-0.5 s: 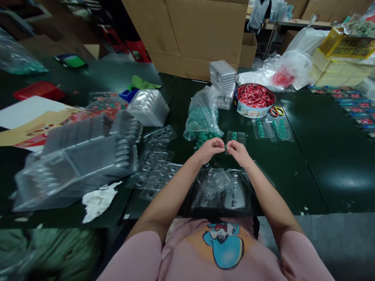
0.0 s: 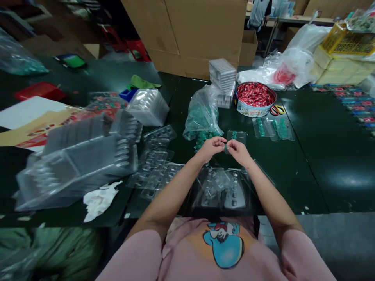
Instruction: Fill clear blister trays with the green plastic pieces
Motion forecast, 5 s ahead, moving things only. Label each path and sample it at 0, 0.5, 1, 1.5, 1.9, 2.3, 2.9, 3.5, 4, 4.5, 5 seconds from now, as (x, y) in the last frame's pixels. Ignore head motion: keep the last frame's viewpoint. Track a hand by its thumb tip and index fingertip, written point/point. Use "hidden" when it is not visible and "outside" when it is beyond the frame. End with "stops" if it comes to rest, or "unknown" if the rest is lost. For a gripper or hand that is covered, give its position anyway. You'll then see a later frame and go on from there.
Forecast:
left hand: (225, 149)/(226, 142) (225, 149)/(226, 141) (226, 146)/(226, 139) (226, 146)/(226, 137) (223, 143)/(223, 133) (226, 143)/(224, 137) (228, 147)/(225, 137) (229, 144)/(228, 139) (226, 141)/(225, 134) (232, 145)/(229, 133) (230, 148)/(228, 136)
right hand: (226, 148)/(227, 149) (227, 148)/(230, 146) (229, 146)/(231, 144) (229, 142)/(233, 141) (229, 140)/(232, 138) (229, 144)/(234, 141) (231, 142)/(237, 141) (231, 144)/(234, 141) (232, 143)/(237, 141) stops

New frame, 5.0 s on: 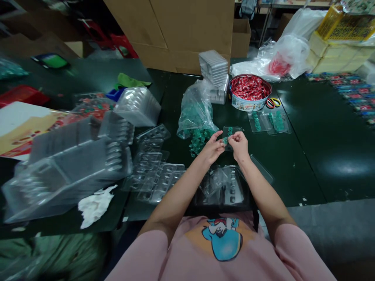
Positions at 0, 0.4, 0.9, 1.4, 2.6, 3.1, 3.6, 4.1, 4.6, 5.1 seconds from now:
small green plastic piece: (226, 140) (231, 131) (230, 139) (230, 141) hidden hidden hidden hidden hidden hidden
small green plastic piece: hidden hidden hidden hidden hidden (208, 144) (215, 142) (215, 143) (217, 142) (218, 141)
left hand: (224, 146)/(222, 133) (228, 134)/(228, 126) (225, 142)/(229, 138) (225, 142)/(231, 141) (197, 158)/(203, 157) (205, 147)/(208, 147) (214, 144)/(213, 143) (215, 143)/(214, 143) (216, 143)/(215, 143) (219, 140)/(215, 142)
right hand: (229, 139)/(234, 138) (234, 130)/(238, 129) (236, 141)/(233, 141) (236, 141)/(230, 140) (223, 146)/(218, 144) (212, 148)/(209, 144) (213, 147)/(216, 144) (214, 146)/(217, 143) (215, 145)/(219, 146) (219, 141)/(226, 142)

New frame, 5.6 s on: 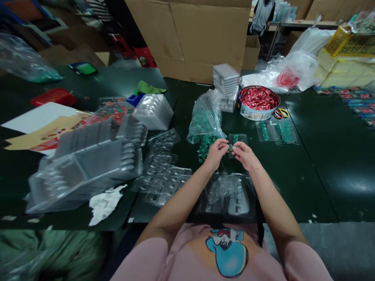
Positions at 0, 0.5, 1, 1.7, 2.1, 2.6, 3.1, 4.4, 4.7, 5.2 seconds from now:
clear blister tray with green pieces: (238, 145) (238, 145) (238, 145) (238, 145) (238, 145) (238, 145) (238, 145) (237, 142) (248, 128) (250, 130)
small green plastic piece: (230, 148) (230, 150) (233, 153) (233, 154) (236, 152) (238, 147) (237, 152) hidden hidden hidden
left hand: (229, 147)/(227, 143) (230, 148)/(227, 145) (232, 155)/(231, 146) (232, 156)/(232, 144) (235, 154)/(235, 143) (237, 147)/(237, 140) (233, 153)/(237, 151) (212, 153)/(214, 152) (201, 158)/(203, 158) (197, 164)/(199, 163)
right hand: (232, 148)/(236, 146) (232, 150)/(233, 148) (235, 151)/(235, 152) (234, 154)/(235, 154) (237, 149)/(243, 150) (241, 146)/(246, 146) (242, 152)/(239, 153) (237, 150)/(235, 150) (249, 136)/(246, 136) (254, 125)/(251, 121)

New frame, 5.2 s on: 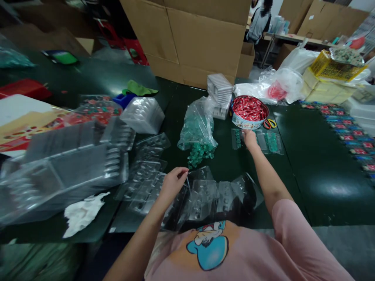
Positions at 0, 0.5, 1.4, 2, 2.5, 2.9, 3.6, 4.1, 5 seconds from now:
clear blister tray: hidden hidden (227, 161) (223, 166) stops
small green plastic piece: hidden hidden hidden hidden (216, 157) (217, 159) (223, 161) (223, 165) (228, 155)
left hand: (187, 173)/(189, 172) (185, 173)/(187, 172) (203, 161)/(205, 154) (211, 158)/(213, 159) (216, 161)/(217, 156) (218, 161)/(217, 160) (220, 164)/(222, 165) (220, 167)/(219, 172) (225, 156)/(227, 154)
right hand: (244, 135)/(242, 131) (235, 134)/(234, 131) (237, 154)/(236, 149) (234, 159)/(234, 155) (219, 159)/(215, 156) (218, 162)/(217, 158) (224, 163)/(225, 162) (224, 167)/(224, 164) (231, 155)/(230, 156)

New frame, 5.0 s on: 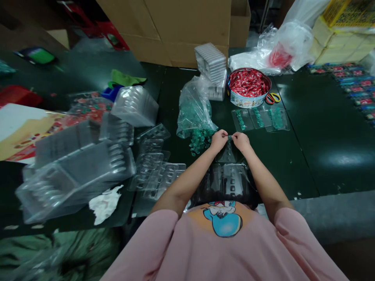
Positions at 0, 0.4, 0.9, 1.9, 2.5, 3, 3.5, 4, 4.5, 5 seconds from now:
small green plastic piece: hidden hidden hidden (218, 139) (224, 139) (224, 140) (224, 139) (225, 136) (227, 141) (226, 140)
left hand: (226, 138)/(228, 136) (224, 137)/(228, 136) (224, 139)/(228, 134) (218, 142)/(216, 139) (224, 143)/(221, 140) (223, 142)/(222, 139) (223, 141)/(222, 138) (224, 134)/(221, 132) (224, 143)/(227, 141) (223, 144)/(228, 142)
right hand: (233, 136)/(231, 138) (231, 136)/(232, 138) (230, 137)/(227, 134) (219, 140)/(215, 138) (225, 144)/(225, 142) (225, 140)/(225, 141) (226, 138)/(227, 137) (226, 134)/(231, 134) (231, 142)/(229, 142) (228, 142)/(225, 140)

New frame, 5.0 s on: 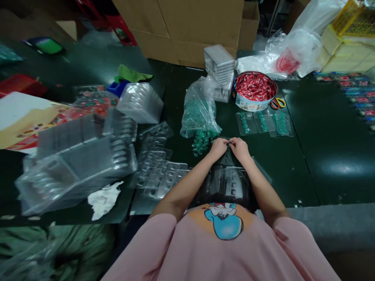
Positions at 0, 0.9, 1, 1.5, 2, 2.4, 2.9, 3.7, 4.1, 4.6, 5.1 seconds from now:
small green plastic piece: hidden (213, 139) (218, 141) (224, 144) (231, 146) (230, 149) (230, 150) (229, 148) (227, 148) hidden hidden
left hand: (226, 146)/(231, 145) (213, 141)/(216, 141) (216, 142)/(218, 141) (225, 142)/(222, 141) (231, 147)/(231, 143) (229, 149)/(231, 148) (229, 149)/(231, 149) (228, 150)/(230, 149) (223, 149)/(227, 145) (209, 145)/(211, 147) (226, 147)/(226, 144)
right hand: (231, 145)/(228, 142) (226, 142)/(223, 140) (223, 143)/(220, 138) (226, 144)/(226, 143) (231, 145)/(232, 146) (233, 148)/(231, 149) (232, 149)/(230, 150) (232, 150)/(228, 148) (229, 151)/(226, 149) (230, 150)/(226, 146) (226, 147)/(227, 145)

